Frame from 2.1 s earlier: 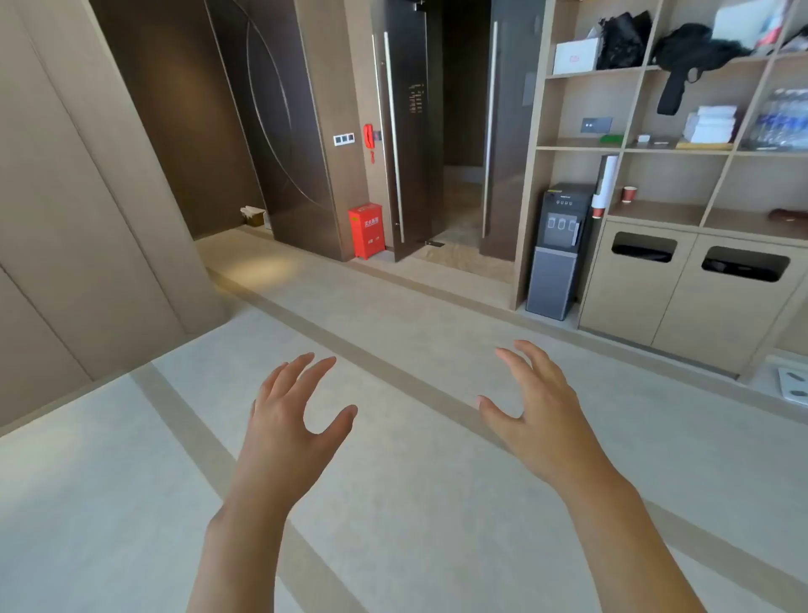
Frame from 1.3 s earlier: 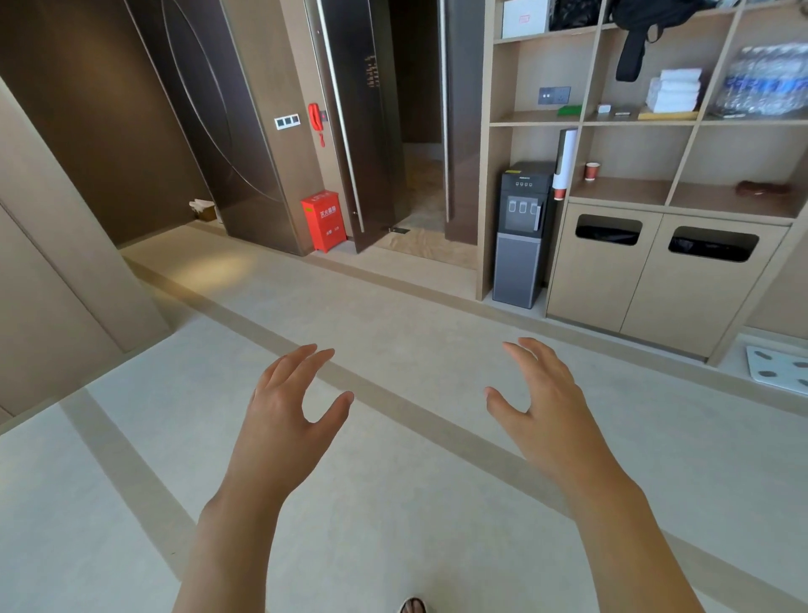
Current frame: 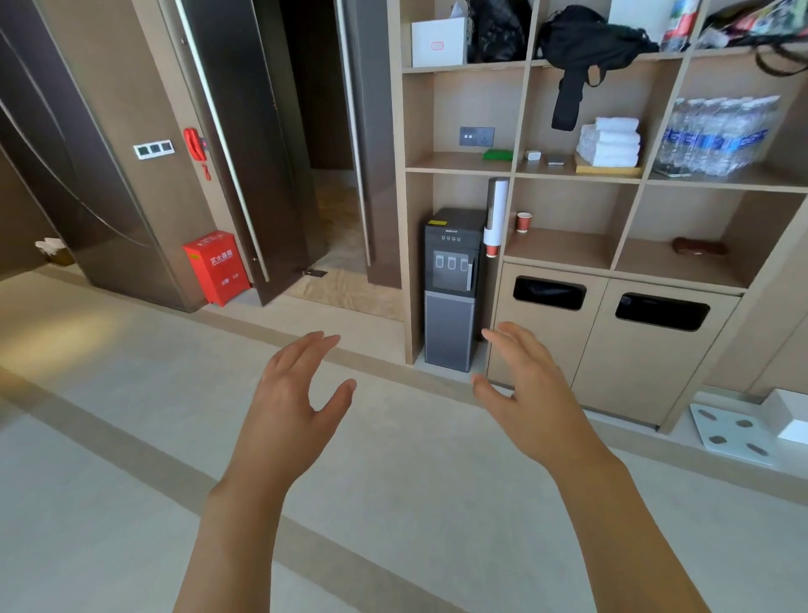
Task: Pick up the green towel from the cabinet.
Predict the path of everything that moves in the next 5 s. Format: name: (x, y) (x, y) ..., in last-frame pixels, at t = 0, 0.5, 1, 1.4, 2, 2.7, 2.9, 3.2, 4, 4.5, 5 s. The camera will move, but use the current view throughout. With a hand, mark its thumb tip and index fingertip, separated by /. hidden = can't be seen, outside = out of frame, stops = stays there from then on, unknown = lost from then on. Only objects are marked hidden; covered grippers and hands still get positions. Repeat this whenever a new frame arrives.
left hand: (351, 381)/(337, 335) (418, 281)/(404, 251) (407, 227)/(399, 210) (384, 207)/(379, 193) (386, 186)/(383, 176) (417, 164)/(416, 157) (422, 158)/(422, 151) (429, 153)/(432, 146) (474, 148)/(477, 141) (483, 160)/(488, 155) (471, 162)/(475, 158)
right hand: (478, 372)/(485, 328) (499, 285)/(503, 257) (465, 243)/(472, 222) (433, 217)/(440, 201) (425, 191)/(429, 178) (444, 166)/(448, 157) (444, 161)/(450, 151) (453, 157)/(462, 150) (490, 150)/(499, 143) (486, 158)/(495, 153) (479, 160)/(481, 158)

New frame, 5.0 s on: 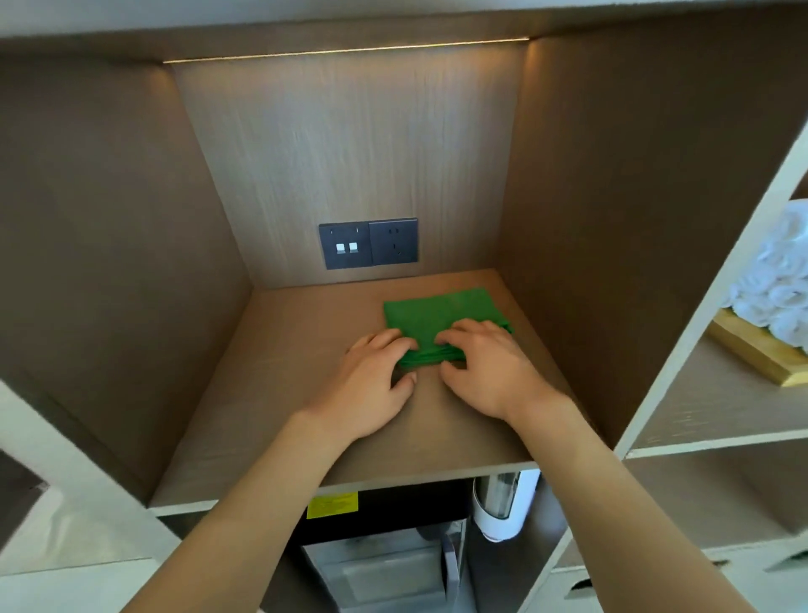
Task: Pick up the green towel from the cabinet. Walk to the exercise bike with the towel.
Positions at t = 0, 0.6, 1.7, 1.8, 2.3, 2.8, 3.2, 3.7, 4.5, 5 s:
green towel: (444, 325) (400, 406) (395, 438) (387, 441) (258, 566) hidden hidden hidden hidden hidden
left hand: (415, 373)/(418, 343) (365, 471)/(370, 453) (389, 491)/(366, 439) (379, 493)/(359, 448) outside/(208, 595) unknown
right hand: (440, 362)/(435, 338) (425, 446)/(415, 416) (413, 449)/(389, 414) (407, 454)/(383, 420) (285, 574)/(256, 541) unknown

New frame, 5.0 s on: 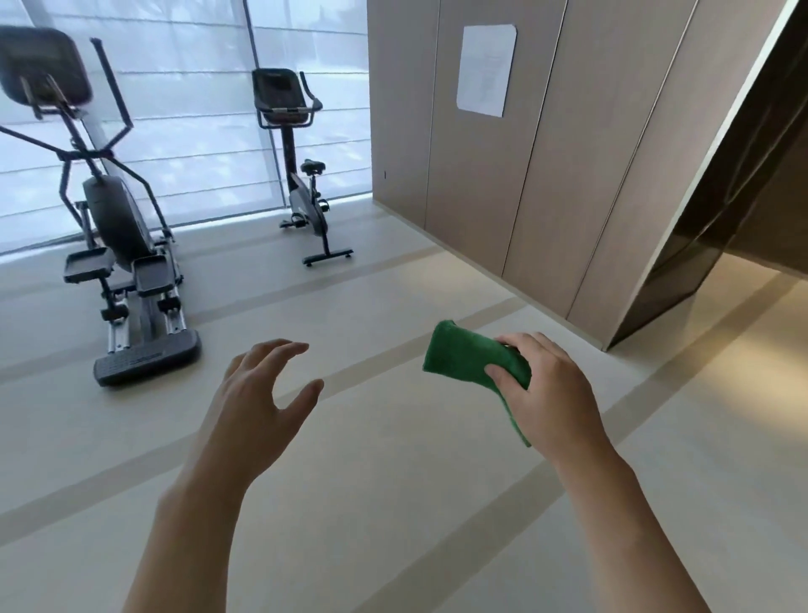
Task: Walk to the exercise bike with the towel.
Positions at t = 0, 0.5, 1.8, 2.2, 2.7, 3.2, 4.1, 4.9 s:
green towel: (476, 358) (333, 305) (276, 201) (253, 181) (258, 172) (287, 151) (300, 141) (286, 133)
left hand: (318, 383)/(308, 347) (194, 349)/(184, 321) (209, 213)/(203, 202) (197, 181)/(196, 174) (212, 171)/(212, 165) (249, 153)/(247, 145) (268, 138)/(269, 135) (261, 130)/(261, 125)
right hand: (492, 368)/(496, 346) (347, 311)/(348, 292) (283, 203)/(284, 194) (259, 181)/(262, 175) (264, 172)/(266, 167) (292, 151)/(292, 146) (304, 141)/(304, 138) (290, 133)/(291, 130)

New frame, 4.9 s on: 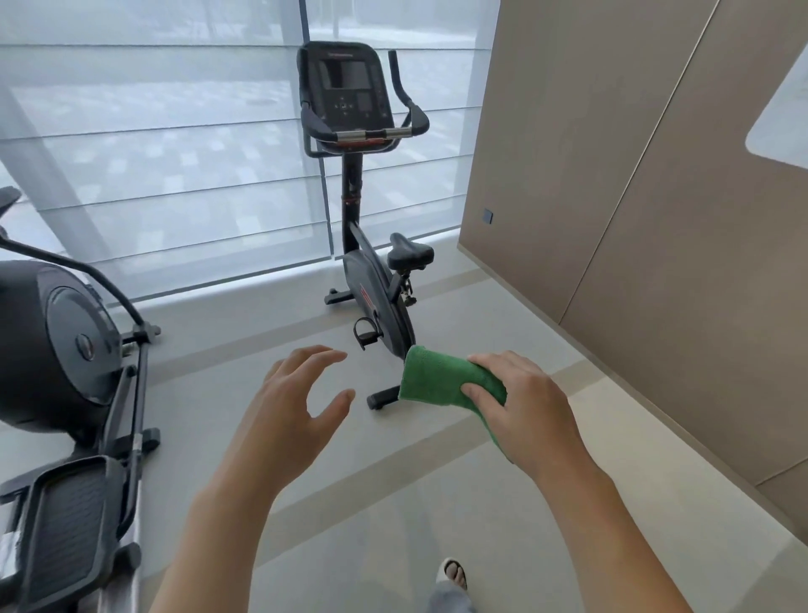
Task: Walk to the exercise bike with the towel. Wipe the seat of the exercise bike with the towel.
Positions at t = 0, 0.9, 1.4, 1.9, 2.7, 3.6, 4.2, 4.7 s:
green towel: (451, 380) (468, 250) (424, 213) (398, 201) (414, 195) (402, 206) (404, 238) (396, 242)
left hand: (350, 391)/(347, 353) (429, 251)/(429, 236) (406, 219)/(405, 203) (385, 202)/(386, 194) (398, 185)/(399, 185) (394, 187)/(390, 190) (384, 228)/(385, 229) (375, 237)/(376, 238)
right hand: (469, 387)/(467, 361) (478, 249)/(476, 238) (432, 212)/(432, 205) (403, 196)/(401, 194) (419, 190)/(416, 193) (407, 200)/(407, 202) (394, 246)/(401, 235) (387, 242)/(394, 229)

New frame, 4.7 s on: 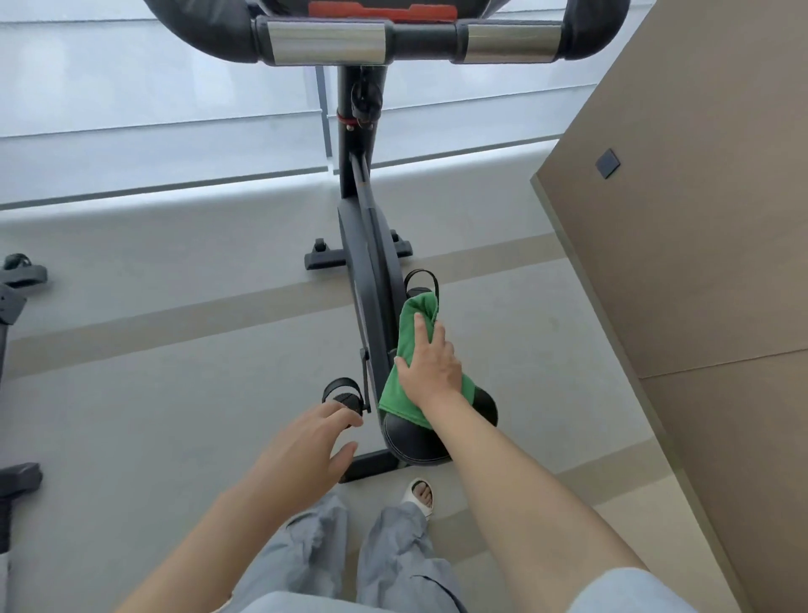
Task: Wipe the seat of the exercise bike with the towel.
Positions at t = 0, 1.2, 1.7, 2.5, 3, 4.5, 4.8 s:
green towel: (419, 363) (429, 369) (470, 409) (433, 366) (454, 406) (430, 376) (422, 366)
left hand: (355, 435)/(362, 416) (380, 444)/(391, 422) (399, 468)/(418, 426) (388, 480)/(409, 431) (355, 448)/(371, 422) (355, 458)/(372, 442) (363, 474)/(378, 457)
right hand: (397, 358)/(423, 316) (420, 340)/(429, 318) (453, 412)/(468, 378) (417, 354)/(425, 323) (434, 454)/(426, 416) (398, 379)/(400, 345) (402, 357)/(408, 322)

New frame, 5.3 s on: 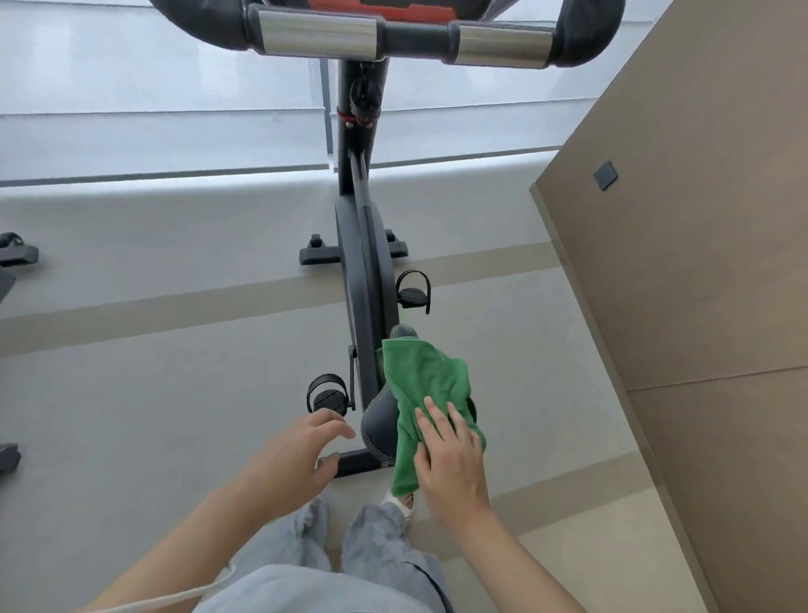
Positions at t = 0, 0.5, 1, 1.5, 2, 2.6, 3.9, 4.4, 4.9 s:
green towel: (429, 402) (403, 358) (441, 406) (439, 399) (436, 402) (439, 395) (410, 387) (399, 355) (412, 372)
left hand: (335, 450)/(354, 435) (327, 457)/(346, 446) (357, 456)/(381, 422) (365, 468)/(396, 422) (363, 464)/(399, 420) (351, 469)/(395, 425) (345, 444)/(368, 437) (351, 457)/(372, 445) (353, 457)/(375, 444)
right hand: (423, 446)/(421, 413) (382, 344)/(386, 330) (425, 425)/(435, 386) (440, 363)/(440, 369) (435, 395)/(446, 381) (416, 415)/(425, 387) (376, 406)/(386, 373) (388, 324)/(391, 330) (380, 368)/(425, 336)

